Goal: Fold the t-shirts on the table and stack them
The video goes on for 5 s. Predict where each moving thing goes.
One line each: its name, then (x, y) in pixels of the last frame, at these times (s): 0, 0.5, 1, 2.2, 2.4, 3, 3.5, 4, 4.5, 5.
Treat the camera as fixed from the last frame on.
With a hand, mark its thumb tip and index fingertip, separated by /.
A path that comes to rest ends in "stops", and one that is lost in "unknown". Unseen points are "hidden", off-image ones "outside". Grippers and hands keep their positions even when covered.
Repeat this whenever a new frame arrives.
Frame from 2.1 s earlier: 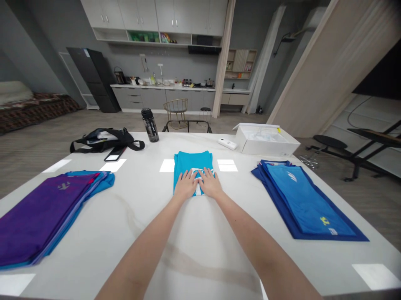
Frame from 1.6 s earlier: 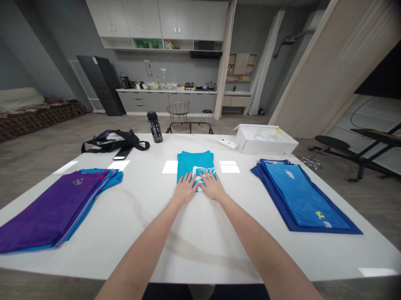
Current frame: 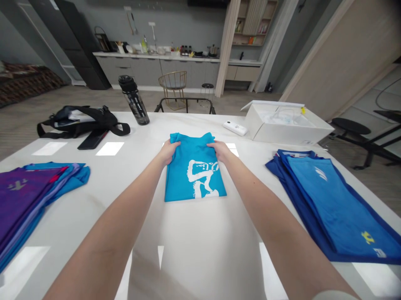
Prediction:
turquoise t-shirt with white print: (195, 167) (209, 176) hidden (339, 202) (340, 206) stops
left hand: (182, 142)/(182, 140) (200, 148)/(201, 144) unknown
right hand: (206, 143)/(208, 141) (238, 147)/(233, 145) unknown

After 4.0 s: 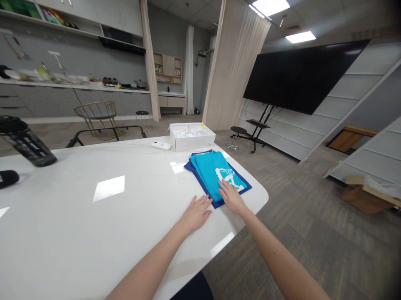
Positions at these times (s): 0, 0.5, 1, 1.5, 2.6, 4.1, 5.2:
purple t-shirt with pink sleeve: outside outside outside outside (69, 239) (127, 235) (140, 256)
left hand: (209, 210)/(213, 201) (108, 238)/(118, 226) outside outside (55, 245)/(55, 235) (107, 242)/(121, 230) (108, 218)/(117, 207)
right hand: (220, 189)/(219, 181) (140, 214)/(136, 210) outside outside (69, 227)/(72, 230) (133, 201)/(128, 200) (118, 264)/(110, 266)

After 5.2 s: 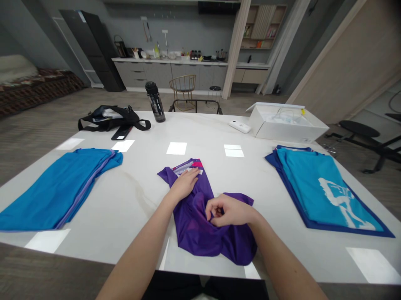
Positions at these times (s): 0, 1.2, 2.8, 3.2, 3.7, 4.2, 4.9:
purple t-shirt with pink sleeve: (207, 217) (209, 221) (201, 194) (203, 197) (202, 191) (202, 170) (201, 163)
left hand: (197, 178)/(202, 172) (203, 182)/(200, 184) unknown
right hand: (214, 225)/(207, 222) (207, 184)/(209, 184) (261, 175)/(269, 169) (228, 170)/(223, 167) (211, 152)/(211, 150) (211, 141)/(214, 136) (211, 148)/(211, 145)

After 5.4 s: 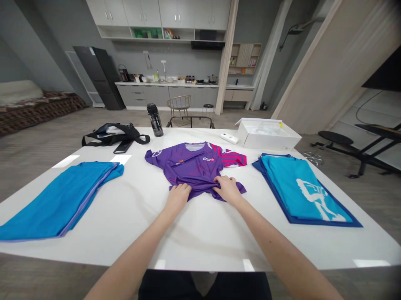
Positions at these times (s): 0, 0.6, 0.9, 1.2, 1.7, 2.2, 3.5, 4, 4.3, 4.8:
purple t-shirt with pink sleeve: (197, 169) (194, 176) (194, 182) (193, 180) (196, 196) (197, 198) (197, 203) (197, 203) (198, 194) (198, 194)
left hand: (190, 191)/(191, 190) (159, 211)/(165, 207) (159, 226)/(164, 217) (146, 219)/(150, 215) (127, 255)/(140, 251) (143, 241)/(154, 232) (156, 163)/(156, 164) (161, 164)/(163, 161) (161, 160)/(158, 157) (181, 154)/(179, 149)
right hand: (214, 187)/(214, 183) (240, 209)/(231, 206) (244, 223)/(233, 216) (254, 221)/(242, 212) (259, 250)/(247, 250) (244, 237)/(242, 235) (244, 165)/(242, 165) (237, 164)/(234, 162) (227, 154)/(231, 153) (209, 151)/(212, 147)

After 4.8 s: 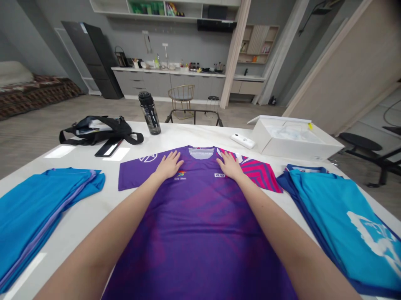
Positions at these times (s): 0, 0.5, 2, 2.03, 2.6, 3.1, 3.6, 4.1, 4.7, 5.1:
left hand: (181, 161)/(179, 153) (189, 151)/(184, 145) (195, 185)/(194, 174) (194, 187)/(193, 176) (200, 247)/(201, 222) (194, 293)/(193, 252) (190, 291)/(189, 252) (182, 254)/(182, 227) unknown
right hand: (219, 159)/(222, 153) (212, 152)/(217, 146) (220, 179)/(224, 169) (219, 183)/(223, 172) (217, 244)/(218, 218) outside/(235, 257) outside/(239, 256) (234, 260)/(234, 229) (234, 259)/(234, 229) (230, 238)/(230, 214)

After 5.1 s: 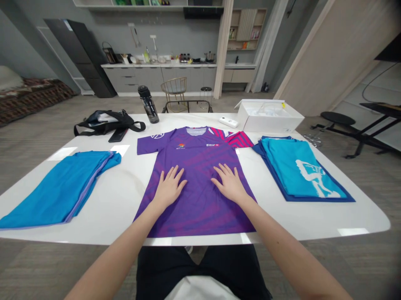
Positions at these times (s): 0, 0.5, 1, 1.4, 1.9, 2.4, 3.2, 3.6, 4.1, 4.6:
left hand: (185, 181)/(183, 170) (177, 161)/(175, 153) (172, 137)/(169, 134) (167, 136)/(162, 132) (183, 146)/(181, 139) (189, 168)/(186, 158) unknown
right hand: (213, 179)/(215, 168) (216, 161)/(218, 153) (204, 137)/(209, 134) unknown

